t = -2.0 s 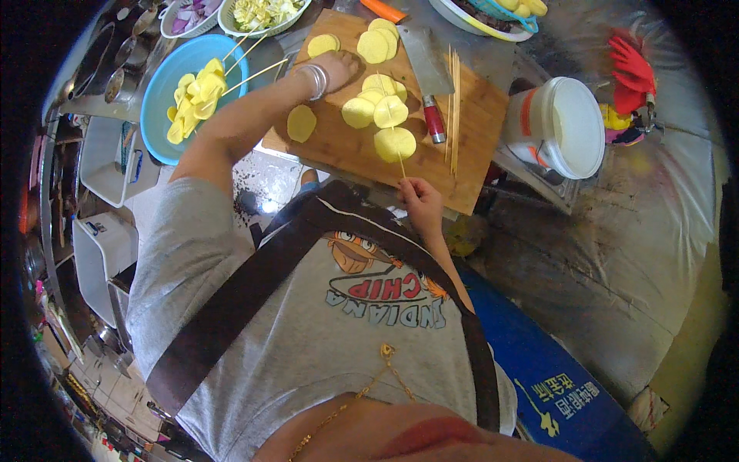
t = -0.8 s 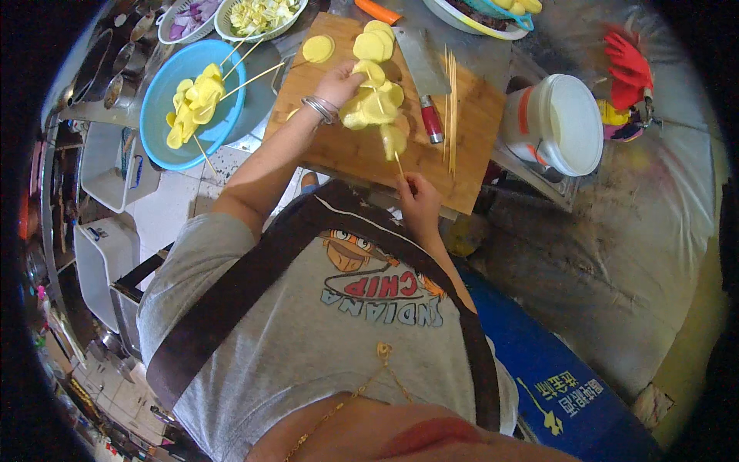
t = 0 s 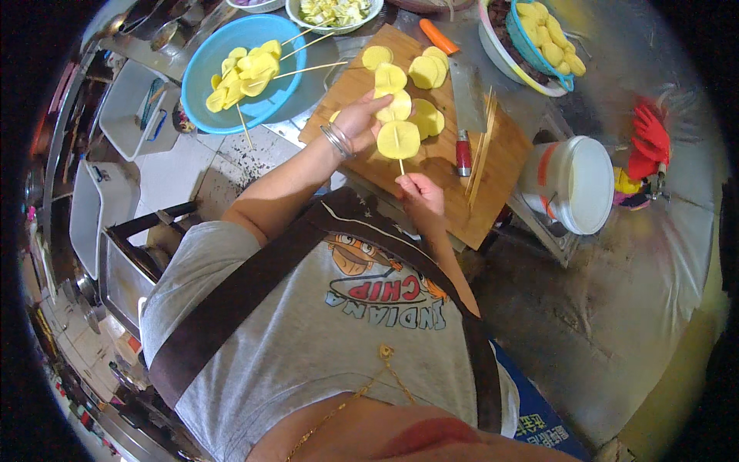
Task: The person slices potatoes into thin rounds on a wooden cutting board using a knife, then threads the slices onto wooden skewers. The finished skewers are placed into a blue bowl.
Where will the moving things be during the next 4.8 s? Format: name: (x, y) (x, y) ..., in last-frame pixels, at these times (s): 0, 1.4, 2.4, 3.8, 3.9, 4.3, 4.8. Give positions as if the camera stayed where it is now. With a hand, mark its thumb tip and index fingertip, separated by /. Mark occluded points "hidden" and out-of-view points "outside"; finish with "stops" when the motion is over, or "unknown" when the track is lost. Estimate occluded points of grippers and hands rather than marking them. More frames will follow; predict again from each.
wooden skewer with potato slices: (397, 136) (266, 85) (264, 76) stops
wooden skewer: hidden hidden (435, 160) (443, 155) (431, 156) (402, 162) (405, 162)
potato slice: hidden hidden (412, 89) (440, 176) (431, 179) (405, 184) (409, 181)
potato slice: hidden (397, 131) (397, 131) (398, 131) (388, 127) (399, 96) (403, 111)
left hand: (390, 95)/(402, 90) (269, 112)/(272, 109) (409, 86)/(413, 81) (394, 124)/(389, 111) (385, 125)/(381, 114) (393, 94)/(393, 92) (394, 113)/(395, 106)
right hand: (403, 178)/(398, 181) (423, 80)/(426, 74) (444, 195)/(449, 188) (434, 212)/(438, 200) (427, 218)/(431, 206) (402, 225)/(409, 208) (409, 219)/(414, 214)

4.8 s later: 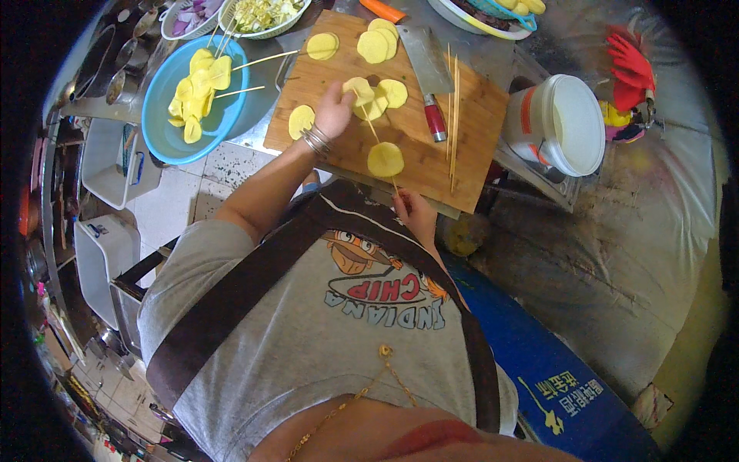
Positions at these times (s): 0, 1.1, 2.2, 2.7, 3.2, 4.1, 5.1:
wooden skewer: (376, 141) (370, 144) (372, 137) (311, 113) (202, 98) hidden hidden
wooden skewer: hidden hidden hidden hidden hidden (461, 124) (390, 127)
potato slice: (385, 159) (374, 161) (376, 149) (317, 124) (190, 97) hidden hidden
potato slice: (358, 91) (363, 121) (359, 112) (280, 88) (162, 97) hidden hidden
potato slice: (371, 105) (345, 76) (349, 86) (269, 58) (151, 92) hidden hidden
potato slice: hidden (372, 47) (372, 47) (372, 47) (372, 47) (382, 44) (378, 75)
left hand: (353, 96)/(353, 89) (342, 75)/(345, 76) (345, 84)/(347, 79) (303, 106)/(333, 86) (221, 152)/(267, 125) (372, 44)/(355, 35) (373, 76)/(375, 70)
right hand: (393, 198)/(398, 191) (383, 202)/(386, 197) (389, 185)/(385, 191) (343, 165)/(347, 163) (258, 97)/(261, 91) (457, 141)/(463, 146) (400, 172)/(403, 156)

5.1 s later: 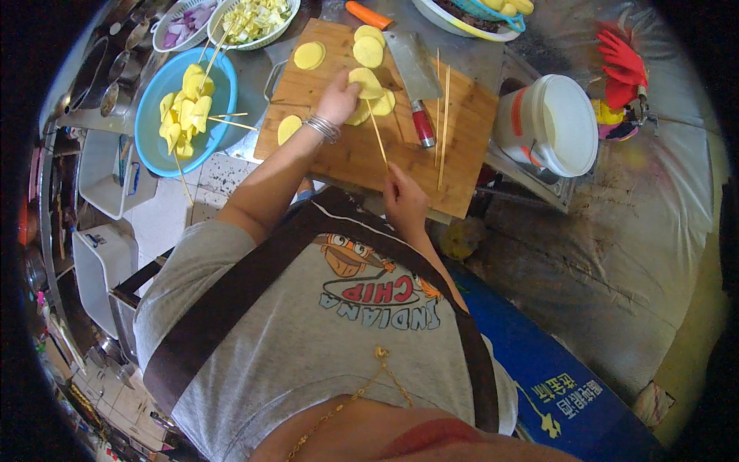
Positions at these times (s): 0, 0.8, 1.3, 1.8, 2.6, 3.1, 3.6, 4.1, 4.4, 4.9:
wooden skewer: (378, 135) (398, 141) (373, 148) (374, 146) (381, 148) (378, 150) (379, 145) (367, 138) (306, 101) (229, 116)
potato slice: (364, 83) (403, 160) (382, 169) (381, 162) (384, 169) (379, 167) (385, 160) (375, 155) (317, 108) (217, 115)
potato slice: (356, 112) (356, 113) (359, 86) (361, 97) (380, 139) (378, 134) (372, 133) (359, 127) (275, 92) hidden
potato slice: (381, 102) (381, 102) (381, 102) (381, 102) (353, 99) (362, 93) (364, 96) (348, 100) (249, 74) hidden
left hand: (360, 84)/(362, 77) (355, 107)/(345, 92) (354, 83)/(357, 83) (356, 98)/(353, 92) (349, 96)/(348, 98) (360, 92)/(364, 96) (358, 95)/(355, 89) (344, 95)/(344, 93) (306, 126)/(325, 138) (373, 60)/(354, 54)
right hand: (388, 179)/(391, 164) (406, 194)/(407, 188) (386, 207)/(389, 196) (387, 199)/(390, 193) (394, 198)/(394, 199) (387, 201)/(389, 197) (394, 200)/(387, 203) (385, 190)/(385, 190) (341, 144)/(339, 139) (441, 146)/(451, 149)

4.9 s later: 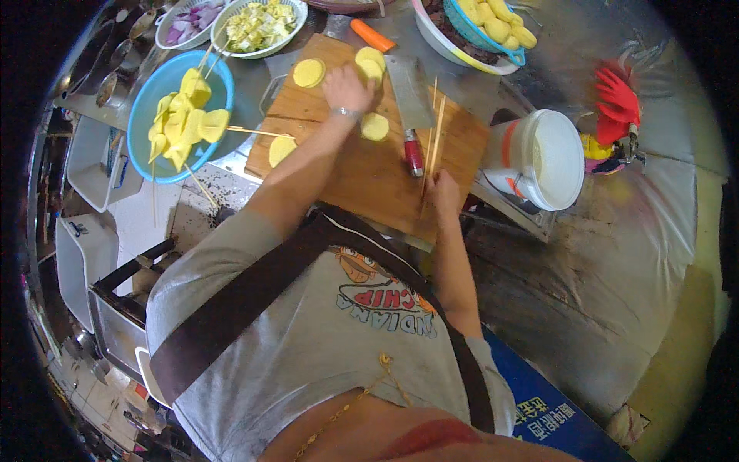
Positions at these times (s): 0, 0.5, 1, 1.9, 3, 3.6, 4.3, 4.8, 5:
wooden skewer: (436, 144) (443, 152) (388, 165) (447, 153) (383, 165) (377, 171) (396, 171) (388, 175) (388, 175)
potato slice: (368, 72) (381, 112) (374, 100) (443, 169) (390, 195) (381, 191) (395, 195) (386, 193) (387, 195)
potato slice: (371, 58) (371, 58) (371, 58) (371, 58) (369, 99) (363, 121) (394, 164) (386, 162) (387, 163)
potato slice: hidden hidden hidden hidden hidden (364, 99) (369, 105) (378, 107) (379, 108)
left hand: (371, 83)/(353, 75) (379, 106)/(381, 106) (370, 98)/(368, 94) (408, 93)/(406, 76) (367, 98)/(369, 101) (361, 125)/(361, 121) (367, 102)/(364, 98) (371, 105)/(374, 107) (374, 109)/(375, 110)
right hand: (429, 175)/(438, 178) (431, 184)/(439, 184) (395, 222)/(399, 206) (433, 190)/(430, 186) (389, 221)/(388, 210) (385, 220)/(388, 214) (395, 220)/(393, 221) (390, 224)/(392, 221) (388, 224)/(391, 220)

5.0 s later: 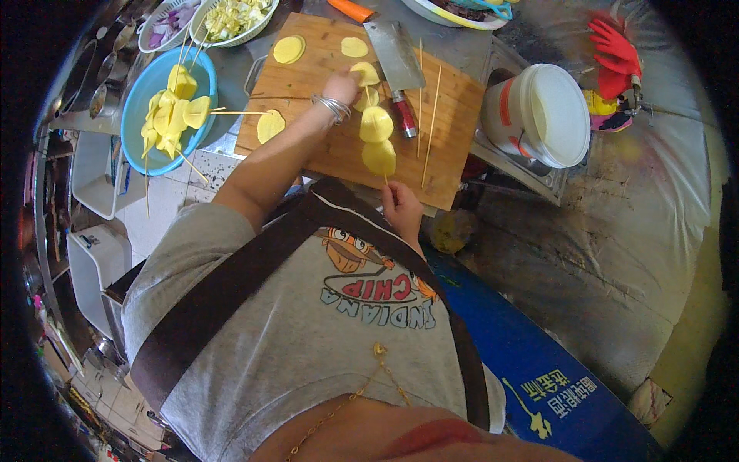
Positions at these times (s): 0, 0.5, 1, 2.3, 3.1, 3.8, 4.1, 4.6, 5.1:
wooden skewer: (376, 136) (375, 131) (320, 93) hidden hidden hidden hidden hidden hidden
wooden skewer: (432, 127) (432, 127) (432, 127) (430, 127) (360, 129) (355, 119) (376, 121) (349, 140) (357, 141)
potato slice: (379, 157) (380, 150) (330, 104) hidden hidden hidden hidden hidden hidden
potato slice: (375, 125) (371, 119) (306, 78) hidden hidden hidden hidden hidden hidden
potato slice: (364, 74) (361, 84) (275, 54) hidden hidden hidden hidden hidden hidden
potato slice: (366, 99) (366, 99) (366, 99) (348, 97) (343, 78) (352, 98) (375, 120) (349, 139) (358, 144)
potato slice: (290, 49) (290, 49) (290, 49) (290, 49) (290, 49) (290, 49) (289, 45) (315, 87) (320, 72)
left hand: (359, 76)/(360, 77) (356, 84)/(359, 81) (329, 144)/(327, 147) (346, 92)/(348, 94) (342, 74)/(344, 72) (347, 98)/(348, 90) (311, 55)/(297, 54) (313, 82)/(307, 81) (319, 69)/(319, 66)
right hand: (384, 187)/(388, 184) (387, 187)/(386, 187) (355, 140)/(353, 139) (431, 129)/(437, 130) (372, 175)/(376, 162) (371, 175)/(372, 166) (386, 173)/(387, 165) (373, 193)/(374, 181) (373, 206)/(376, 189)

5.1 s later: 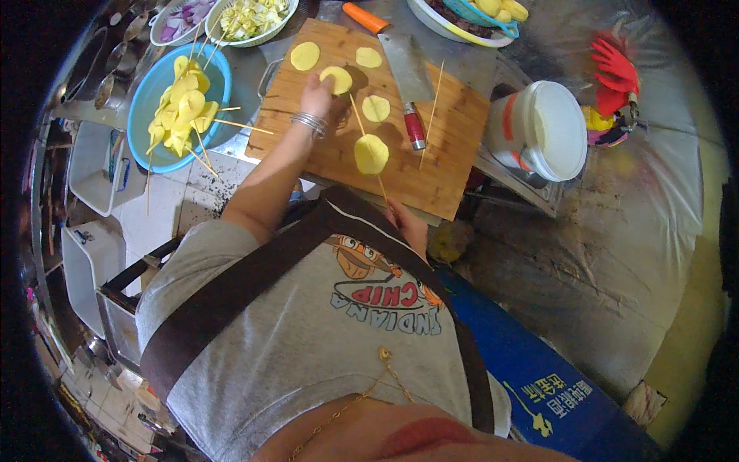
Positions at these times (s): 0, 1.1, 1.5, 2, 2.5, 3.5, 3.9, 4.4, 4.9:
wooden skewer: (369, 150) (373, 147) (374, 138) (377, 131) (378, 136) (384, 132) (386, 133) (379, 135) (240, 81)
potato slice: (371, 154) (372, 143) (375, 136) (382, 151) (384, 154) (389, 153) (389, 156) (386, 153) (252, 84)
potato slice: (336, 80) (363, 98) (369, 102) (373, 97) (373, 118) (384, 116) (387, 119) (375, 118) (206, 73)
potato slice: (368, 57) (368, 57) (368, 57) (368, 57) (368, 57) (369, 66) (376, 72) (367, 84) (182, 66)
left hand: (334, 76)/(334, 73) (358, 101)/(362, 97) (367, 105)/(372, 100) (376, 126)/(396, 127) (361, 93)/(377, 102) (366, 62)/(366, 64) (367, 73)/(368, 77) (363, 85)/(365, 86) (332, 151)/(338, 158)
right hand: (382, 214)/(386, 198) (384, 197)/(377, 203) (383, 188)/(377, 193) (384, 184)/(379, 189) (389, 183)/(383, 188) (395, 186)/(396, 186) (392, 188)/(394, 186) (392, 187)/(389, 190) (316, 96)/(317, 89)

